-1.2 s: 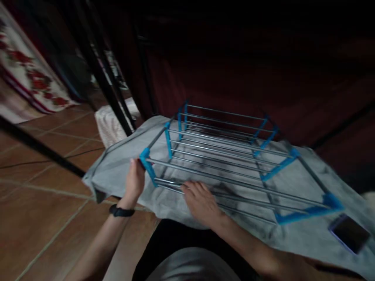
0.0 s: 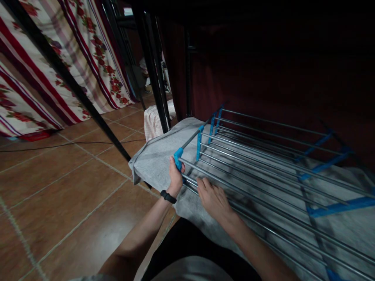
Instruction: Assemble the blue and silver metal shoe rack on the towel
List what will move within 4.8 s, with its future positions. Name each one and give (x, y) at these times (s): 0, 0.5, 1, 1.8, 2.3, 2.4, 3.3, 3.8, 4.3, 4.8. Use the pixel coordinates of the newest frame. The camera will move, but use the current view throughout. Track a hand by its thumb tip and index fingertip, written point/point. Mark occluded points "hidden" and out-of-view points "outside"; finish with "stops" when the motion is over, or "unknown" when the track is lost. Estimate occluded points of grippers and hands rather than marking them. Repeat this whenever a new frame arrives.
left hand: (171, 157)/(182, 167) (167, 158)/(179, 165) (171, 157)/(182, 167) (172, 158)/(182, 169) (172, 158)/(184, 169) (172, 158)/(185, 169) (173, 154)/(184, 155) (177, 158)/(184, 150) (178, 163)/(180, 152) (185, 161)/(181, 150)
right hand: (202, 188)/(198, 181) (200, 183)/(191, 174) (194, 180)/(190, 181) (195, 178)/(192, 176) (192, 182)/(191, 172) (191, 189)/(189, 170) (209, 182)/(198, 173) (210, 179)/(198, 169) (194, 172)/(188, 166) (194, 167)/(185, 158)

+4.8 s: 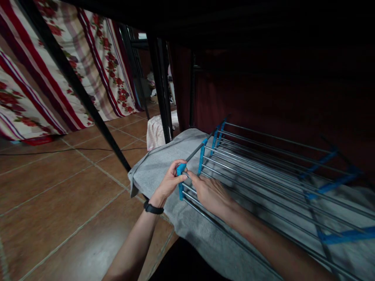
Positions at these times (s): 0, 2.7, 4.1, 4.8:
blue and silver metal shoe rack: (251, 186) (272, 187) (270, 188) (274, 189)
left hand: (188, 176)/(185, 163) (230, 254)/(246, 251) outside outside
right hand: (198, 183)/(189, 172) outside outside outside

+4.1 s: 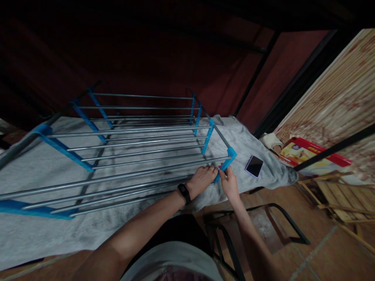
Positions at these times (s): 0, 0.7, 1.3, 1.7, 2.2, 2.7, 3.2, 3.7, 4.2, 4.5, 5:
left hand: (212, 175)/(217, 173) (213, 174)/(220, 172) (216, 174)/(219, 170) (214, 172)/(219, 170) (193, 187)/(200, 180) (206, 182)/(209, 178) (209, 179)/(214, 175) (207, 180)/(213, 173) (208, 180)/(213, 174) (207, 182)/(211, 175) (203, 181)/(206, 179)
right hand: (220, 171)/(220, 168) (221, 172)/(220, 169) (221, 173)/(220, 169) (221, 173)/(220, 169) (218, 180)/(217, 177) (217, 184)/(215, 180) stops

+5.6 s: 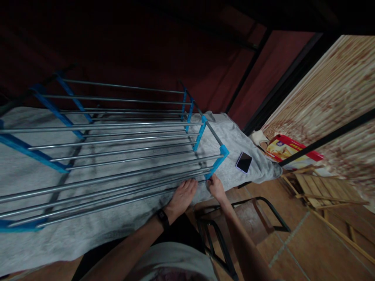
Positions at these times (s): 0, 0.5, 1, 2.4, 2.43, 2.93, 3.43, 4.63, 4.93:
blue and silver metal shoe rack: (145, 144) (145, 143) (145, 143) (145, 142) (145, 143) (145, 143) (143, 150) (133, 152) (135, 152)
left hand: (192, 191)/(198, 185) (192, 184)/(194, 182) (192, 184)/(194, 183) (192, 184)/(195, 181) (192, 184)/(195, 181) (192, 184)/(196, 185) (183, 191)/(188, 187) (38, 240)/(41, 234) (42, 241)/(48, 232)
right hand: (210, 183)/(206, 179) (208, 183)/(206, 177) (208, 182)/(206, 177) (207, 182)/(207, 178) (207, 182)/(206, 178) (207, 182)/(207, 179) (203, 196)/(208, 184) (105, 215)/(104, 211) (109, 213)/(111, 210)

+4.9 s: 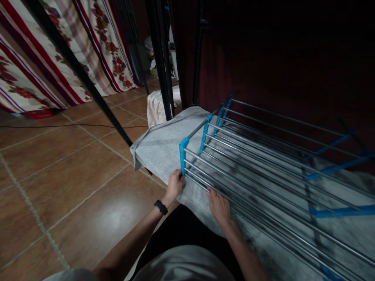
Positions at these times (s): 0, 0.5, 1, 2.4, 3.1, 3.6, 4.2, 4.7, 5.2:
left hand: (183, 178)/(186, 176) (184, 179)/(188, 177) (186, 178)/(188, 176) (217, 197)/(222, 195) (216, 196)/(220, 193) (215, 195)/(219, 193) (209, 199)/(215, 197) (182, 173)/(184, 166) (182, 172)/(184, 168)
right hand: (209, 193)/(208, 191) (210, 196)/(208, 192) (210, 194)/(207, 190) (337, 280)/(331, 273) (327, 280)/(323, 268) (323, 276)/(319, 264) (317, 272)/(320, 272) (316, 276)/(318, 279) (315, 275)/(316, 277)

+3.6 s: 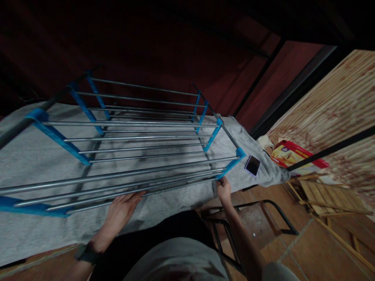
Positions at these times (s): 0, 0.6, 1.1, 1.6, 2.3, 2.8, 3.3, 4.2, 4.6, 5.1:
blue and silver metal shoe rack: (153, 142) (157, 149) (156, 149) (157, 150) (159, 151) (155, 142) (159, 142) stops
left hand: (139, 200)/(145, 193) (129, 212)/(137, 202) (66, 222)/(63, 210) stops
right hand: (218, 183)/(216, 178) (216, 183)/(218, 181) (217, 185)/(219, 185) (218, 184)/(219, 184) (217, 184)/(216, 182) (222, 179)/(224, 169) (224, 175)/(226, 164) (223, 168)/(223, 167) stops

